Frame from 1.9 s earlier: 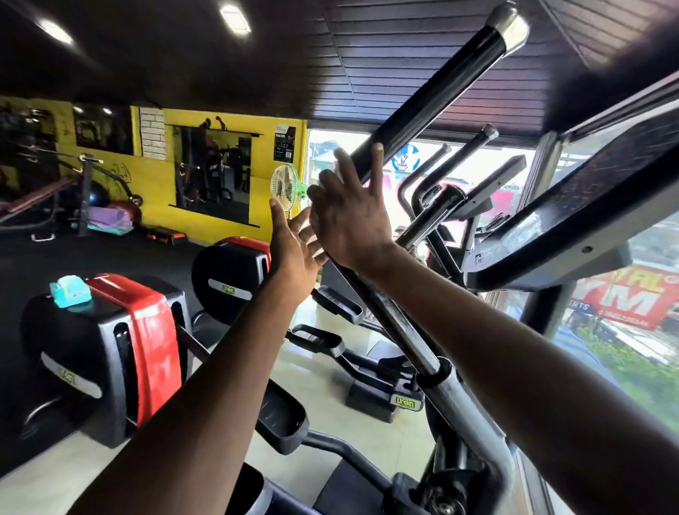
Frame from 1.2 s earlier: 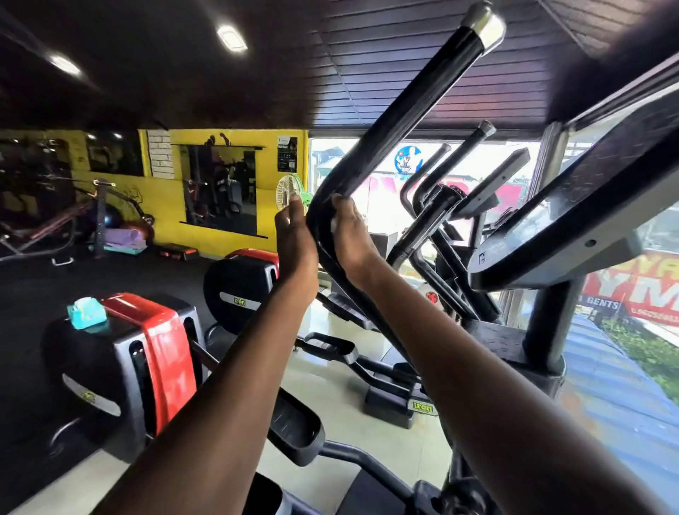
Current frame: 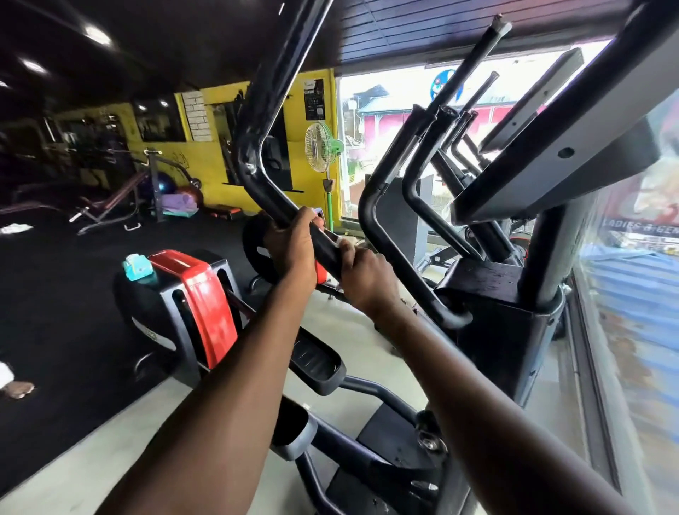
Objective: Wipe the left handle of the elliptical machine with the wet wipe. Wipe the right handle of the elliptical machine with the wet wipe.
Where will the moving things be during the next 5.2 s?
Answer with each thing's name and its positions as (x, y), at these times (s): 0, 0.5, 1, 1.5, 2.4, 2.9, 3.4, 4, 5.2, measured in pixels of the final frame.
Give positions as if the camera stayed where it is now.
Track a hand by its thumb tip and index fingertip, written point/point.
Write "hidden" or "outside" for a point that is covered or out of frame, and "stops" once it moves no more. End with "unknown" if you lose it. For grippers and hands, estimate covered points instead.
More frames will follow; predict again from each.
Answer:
white wet wipe: (349, 242) (360, 249) (263, 238) (142, 277) (90, 241) (53, 230) (60, 217) (104, 191) (225, 182)
left hand: (316, 213)/(312, 219) (331, 228)/(329, 235) (259, 236)/(275, 243) (138, 287)/(133, 287) (88, 237)/(84, 236) (49, 227)/(43, 225) (59, 213)/(52, 210) (103, 190)/(100, 188) (225, 178)/(229, 179)
right hand: (347, 240)/(346, 269) (359, 254)/(360, 264) (269, 241)/(269, 246) (138, 285)/(131, 287) (91, 237)/(88, 235) (61, 223)/(57, 225) (68, 209)/(64, 210) (109, 187)/(106, 186) (228, 177)/(227, 176)

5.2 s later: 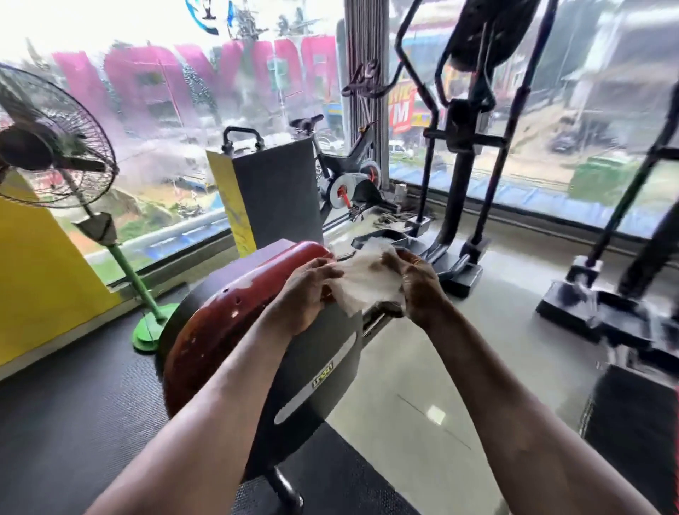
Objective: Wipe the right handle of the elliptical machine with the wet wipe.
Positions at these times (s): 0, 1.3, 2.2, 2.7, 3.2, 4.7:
white wet wipe: (368, 278) (606, 93) outside outside outside outside
left hand: (352, 267)/(352, 262) (607, 89)/(613, 88) outside outside outside outside
right hand: (383, 250)/(379, 248) (615, 85)/(601, 92) outside outside outside outside

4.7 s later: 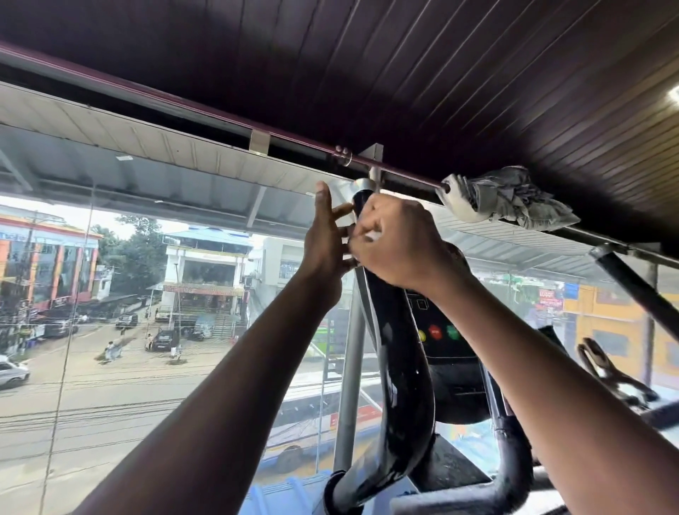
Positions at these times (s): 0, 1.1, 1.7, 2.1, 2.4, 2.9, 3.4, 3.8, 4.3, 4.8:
white wet wipe: (370, 235) (353, 198) (367, 223) (378, 242) (388, 260) (394, 402) (419, 395) (440, 377) (436, 399) (399, 462)
left hand: (323, 184)/(359, 207) (316, 201)/(358, 217) (306, 208)/(346, 223) (314, 218)/(356, 232) (343, 224)/(379, 238) (375, 275)/(387, 267) (377, 301)/(400, 308) (381, 330)/(413, 356) (372, 390)/(442, 420) (364, 429)/(414, 451)
right hand: (355, 232)/(351, 241) (364, 198)/(344, 204) (362, 275)/(360, 294) (366, 308)/(365, 332) (390, 261)/(366, 260) (390, 369)/(368, 370) (431, 390)/(403, 376) (436, 386)/(435, 366) (432, 413)/(432, 389) (410, 457)/(389, 452)

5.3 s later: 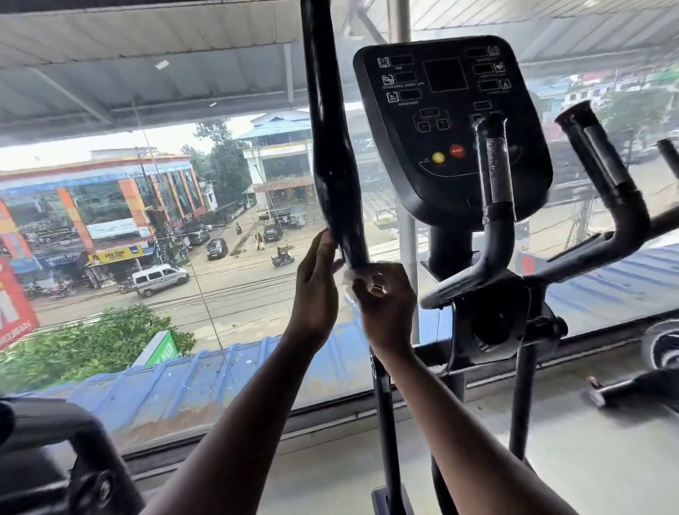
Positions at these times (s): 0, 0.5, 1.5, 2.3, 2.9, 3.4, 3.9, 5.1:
white wet wipe: (362, 279) (364, 277) (375, 294) (357, 297) (341, 253) (339, 243) (330, 232) (321, 253)
left hand: (329, 235)/(352, 223) (336, 248)/(353, 232) (336, 263)/(365, 260) (363, 302)/(358, 299) (335, 257)/(342, 240) (331, 248)/(337, 230) (325, 235)/(328, 215) (321, 250)/(320, 251)
right hand: (352, 270)/(362, 269) (365, 271)/(375, 278) (380, 278)/(375, 276) (370, 300)/(368, 290) (373, 289)/(363, 283) (373, 262)/(355, 254) (371, 251)/(370, 242) (324, 245)/(321, 247)

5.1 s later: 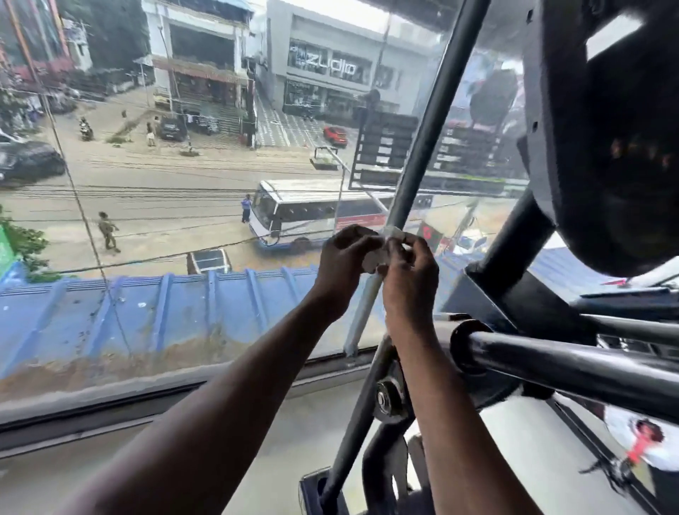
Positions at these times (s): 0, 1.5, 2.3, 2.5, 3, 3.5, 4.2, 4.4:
white wet wipe: (382, 248) (490, 321) outside outside outside outside outside outside
left hand: (380, 242)/(379, 244) (542, 269)/(541, 326) (665, 271)/(664, 360) outside outside unknown
right hand: (390, 236)/(384, 238) (486, 343)/(492, 326) (551, 376)/(551, 348) outside outside unknown

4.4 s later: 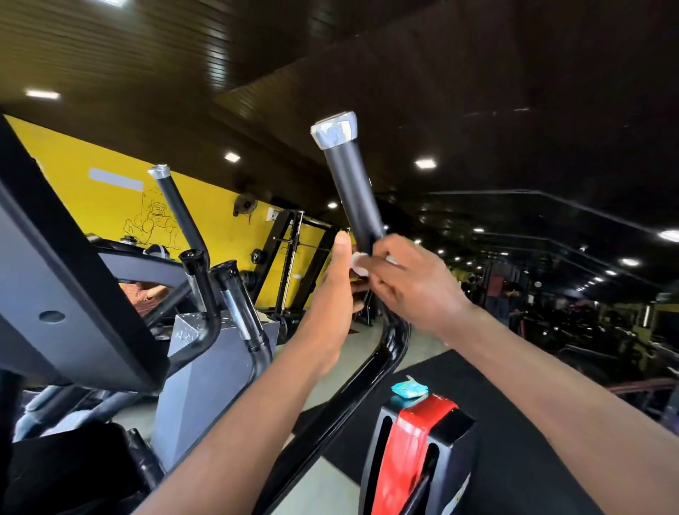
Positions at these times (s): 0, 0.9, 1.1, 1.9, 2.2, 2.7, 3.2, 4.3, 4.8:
white wet wipe: (360, 263) (342, 161) (352, 220) (328, 115) (349, 111) (336, 169) (336, 129) (355, 229) (374, 350)
left hand: (349, 234)/(386, 250) (328, 163)/(378, 182) (311, 146)/(359, 156) (306, 126)/(341, 132) (289, 123)/(320, 127) (291, 147)/(333, 150) (292, 154)/(325, 158) (333, 242)/(369, 244) (341, 304)/(375, 311)
right hand: (373, 276)/(365, 266) (366, 200)/(353, 188) (369, 205)/(360, 202) (316, 129)/(316, 124) (332, 157)/(349, 111) (346, 209)/(328, 173) (320, 150)/(318, 148) (368, 258)/(358, 240) (395, 353)/(385, 343)

